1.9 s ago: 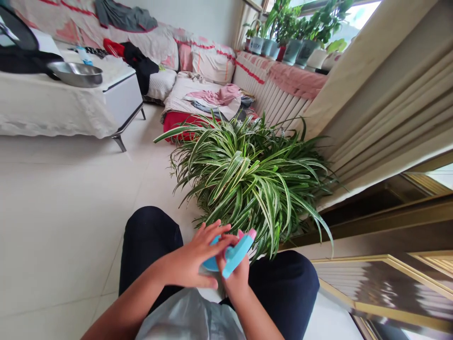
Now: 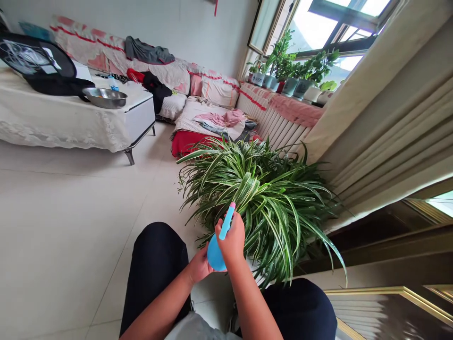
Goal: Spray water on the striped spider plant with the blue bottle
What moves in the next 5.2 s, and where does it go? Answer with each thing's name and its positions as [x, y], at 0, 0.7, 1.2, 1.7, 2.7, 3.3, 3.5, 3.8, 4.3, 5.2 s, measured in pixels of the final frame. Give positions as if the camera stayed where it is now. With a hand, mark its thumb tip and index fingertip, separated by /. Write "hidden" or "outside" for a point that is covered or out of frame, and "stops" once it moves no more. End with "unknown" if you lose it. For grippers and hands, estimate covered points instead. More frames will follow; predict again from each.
blue spray bottle: [219, 246] [209, 244] [210, 250] [204, 253] [227, 261] [264, 269] [273, 272] [282, 279] [298, 296] [315, 308]
left hand: [214, 243]/[224, 243] [212, 247]/[221, 247] [209, 250]/[215, 252] [205, 255]/[208, 256] [199, 247]/[209, 243] [228, 258]/[242, 262] [236, 261]/[252, 267] [244, 264]/[260, 274] [263, 277]/[279, 294] [276, 281]/[293, 301]
right hand: [221, 221]/[224, 216] [204, 227]/[206, 214] [208, 228]/[208, 226] [196, 233]/[199, 223] [236, 238]/[242, 218] [281, 244]/[277, 238] [290, 247]/[296, 230] [302, 256]/[305, 241] [319, 271]/[316, 264] [338, 285]/[336, 277]

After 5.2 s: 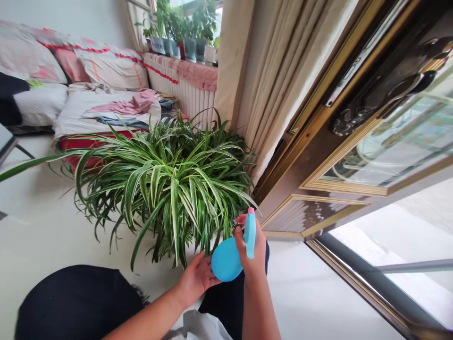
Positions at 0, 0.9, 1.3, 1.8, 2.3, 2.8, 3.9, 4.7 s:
blue spray bottle: [232, 254] [226, 262] [220, 262] [221, 261] [217, 264] [206, 278] [198, 278] [229, 228]
left hand: [208, 250]/[223, 257] [205, 262]/[219, 269] [202, 266]/[215, 272] [203, 265]/[215, 272] [200, 268]/[211, 276] [193, 275]/[204, 283] [188, 283]/[198, 279] [201, 237]/[219, 240]
right hand: [238, 227]/[238, 221] [231, 232]/[230, 228] [226, 232]/[224, 228] [230, 226]/[231, 225] unknown

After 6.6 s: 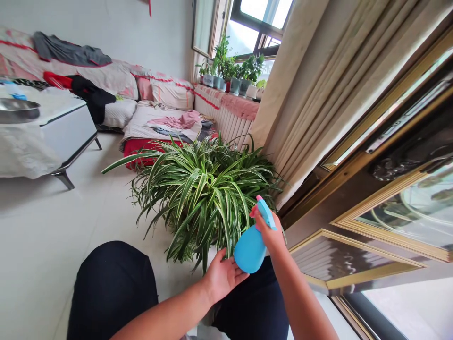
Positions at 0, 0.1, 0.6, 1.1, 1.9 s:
blue spray bottle: [253, 243] [252, 242] [243, 242] [230, 246] [204, 258]
left hand: [229, 246]/[244, 253] [228, 245]/[242, 252] [223, 246]/[239, 254] [213, 255]/[223, 260] [188, 266]/[197, 275]
right hand: [253, 210]/[250, 212] [252, 211]/[248, 210] [240, 211]/[238, 211] [224, 225]/[227, 204] [204, 228]/[203, 224]

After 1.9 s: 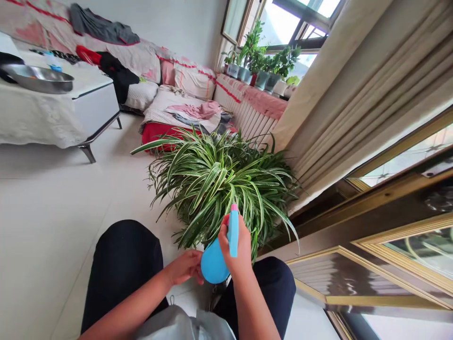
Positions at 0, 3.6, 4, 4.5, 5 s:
blue spray bottle: [219, 254] [187, 249] [191, 245] [189, 244] [190, 238]
left hand: [201, 257]/[207, 267] [181, 267]/[188, 262] [178, 262]/[190, 260] [181, 258]/[190, 257] [179, 258]/[190, 256]
right hand: [224, 226]/[224, 221] [180, 228]/[183, 213] [188, 219]/[188, 218] [183, 216]/[185, 212] [189, 210]/[190, 206]

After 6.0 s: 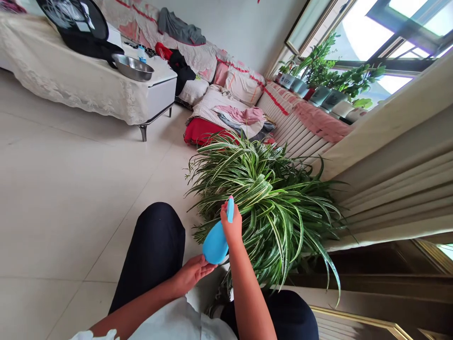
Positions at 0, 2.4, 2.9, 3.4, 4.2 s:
blue spray bottle: [218, 238] [251, 280] [266, 277] [282, 287] [301, 297]
left hand: [204, 256]/[213, 257] [222, 273]/[231, 282] [232, 262]/[247, 271] unknown
right hand: [223, 211]/[223, 205] [271, 264]/[274, 249] [286, 265]/[285, 253] [298, 271]/[304, 255] [327, 287]/[323, 277]

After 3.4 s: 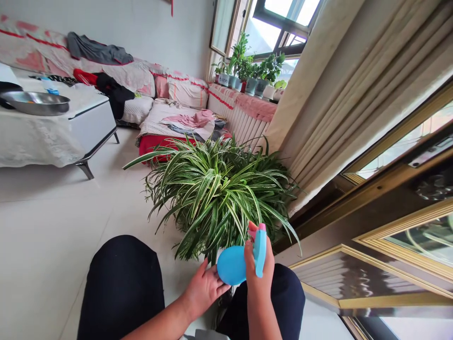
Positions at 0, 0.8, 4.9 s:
blue spray bottle: [239, 262] [265, 262] [256, 236]
right hand: [248, 241]/[252, 225] [277, 243]/[275, 235] [261, 213]/[260, 205]

